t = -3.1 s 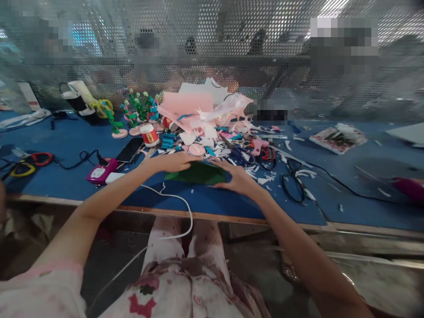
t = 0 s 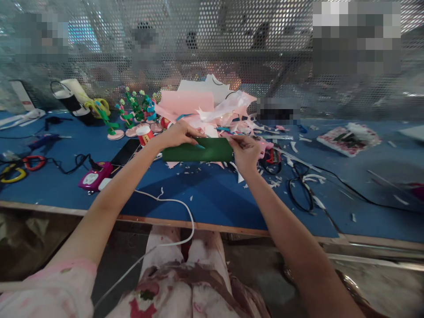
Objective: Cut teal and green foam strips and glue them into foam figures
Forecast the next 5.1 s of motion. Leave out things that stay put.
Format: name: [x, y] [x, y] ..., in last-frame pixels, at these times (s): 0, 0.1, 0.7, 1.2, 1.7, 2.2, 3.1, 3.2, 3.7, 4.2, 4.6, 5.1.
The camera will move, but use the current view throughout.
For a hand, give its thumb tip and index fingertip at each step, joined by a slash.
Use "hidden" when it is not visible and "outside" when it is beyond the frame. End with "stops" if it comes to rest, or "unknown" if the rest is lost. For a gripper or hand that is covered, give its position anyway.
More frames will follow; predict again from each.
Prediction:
green foam sheet: [197, 150] [200, 149] [200, 146] [197, 147] [197, 146] [197, 146] [196, 152] [196, 152] [198, 155] [194, 172] [194, 176] [195, 175]
left hand: [197, 145]/[206, 137] [193, 143]/[200, 135] [186, 136]/[192, 131] [184, 135]/[190, 132] [183, 133]/[189, 130] [183, 134]/[188, 131] [180, 141]/[187, 141] [179, 142]/[186, 142] [178, 146]/[187, 146] [173, 183]/[183, 183] stops
right hand: [227, 137]/[229, 138] [230, 136]/[232, 137] [231, 138]/[228, 135] [230, 142]/[227, 139] [231, 142]/[228, 132] [230, 142]/[227, 134] [230, 146]/[227, 146] [230, 146]/[226, 145] [234, 150]/[228, 151] [226, 183]/[218, 183] [227, 184]/[218, 182] [230, 185]/[217, 179]

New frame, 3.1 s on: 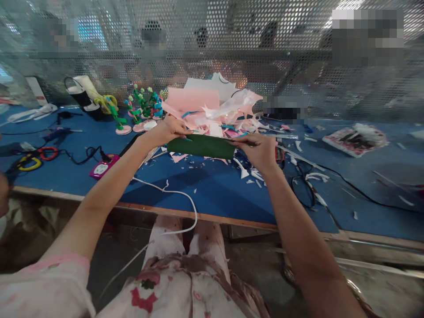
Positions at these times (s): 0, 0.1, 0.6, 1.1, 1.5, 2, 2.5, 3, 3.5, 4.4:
green foam sheet: [201, 147] [201, 147] [203, 150] [198, 166] [198, 170] [199, 169] [198, 171] stops
left hand: [186, 136]/[192, 136] [185, 136]/[192, 137] [184, 140]/[192, 141] [178, 176]/[188, 177] [177, 178]/[187, 178] [178, 178]/[185, 177] [177, 180]/[185, 180] [172, 182]/[187, 184] [181, 180]/[192, 175] [180, 179]/[197, 182]
right hand: [235, 142]/[231, 142] [235, 142]/[231, 140] [238, 146]/[232, 146] [230, 178]/[221, 177] [230, 178]/[221, 177] [233, 180]/[220, 173] [233, 182]/[219, 179] [229, 189]/[219, 181] [214, 177]/[221, 184] [201, 175]/[197, 157]

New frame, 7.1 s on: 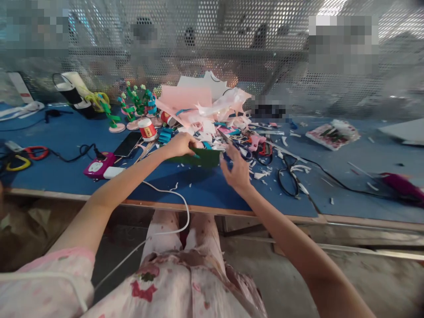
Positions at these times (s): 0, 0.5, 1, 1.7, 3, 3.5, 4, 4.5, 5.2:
green foam sheet: [197, 158] [200, 121] [217, 124] [192, 121] [181, 98] [181, 100] [187, 103] [193, 107] [193, 109]
blue-handled scissors: [237, 148] hidden hidden [244, 142] [229, 132] hidden hidden hidden hidden
left hand: [194, 156]/[194, 152] [209, 127]/[208, 130] [216, 129]/[213, 140] [206, 127]/[204, 134] [197, 107]/[197, 111] [197, 108]/[197, 112] [203, 112]/[202, 115] [209, 117]/[206, 114] [212, 118]/[208, 122]
right hand: [220, 160]/[227, 142] [225, 124]/[222, 135] [226, 128]/[226, 141] [233, 146]/[244, 137] [226, 142]/[247, 128] unknown

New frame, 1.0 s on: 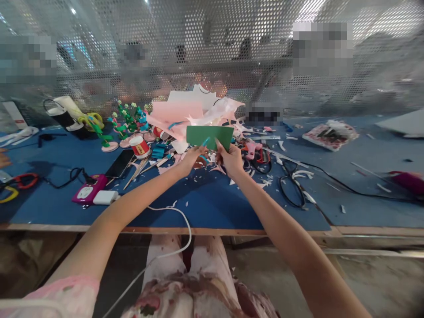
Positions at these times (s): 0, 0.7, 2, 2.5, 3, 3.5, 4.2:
green foam sheet: [209, 137] [184, 136] [169, 115] [171, 116] [177, 118] [183, 122] [183, 124]
blue-handled scissors: hidden [240, 151] [223, 143] hidden hidden hidden hidden
left hand: [208, 142]/[207, 153] [198, 140]/[197, 147] [186, 121]/[188, 125] [187, 122]/[188, 126] [193, 126]/[194, 129] [200, 131]/[197, 127] [202, 132]/[200, 135]
right hand: [218, 141]/[220, 154] [229, 156]/[239, 146] [221, 153]/[241, 137] unknown

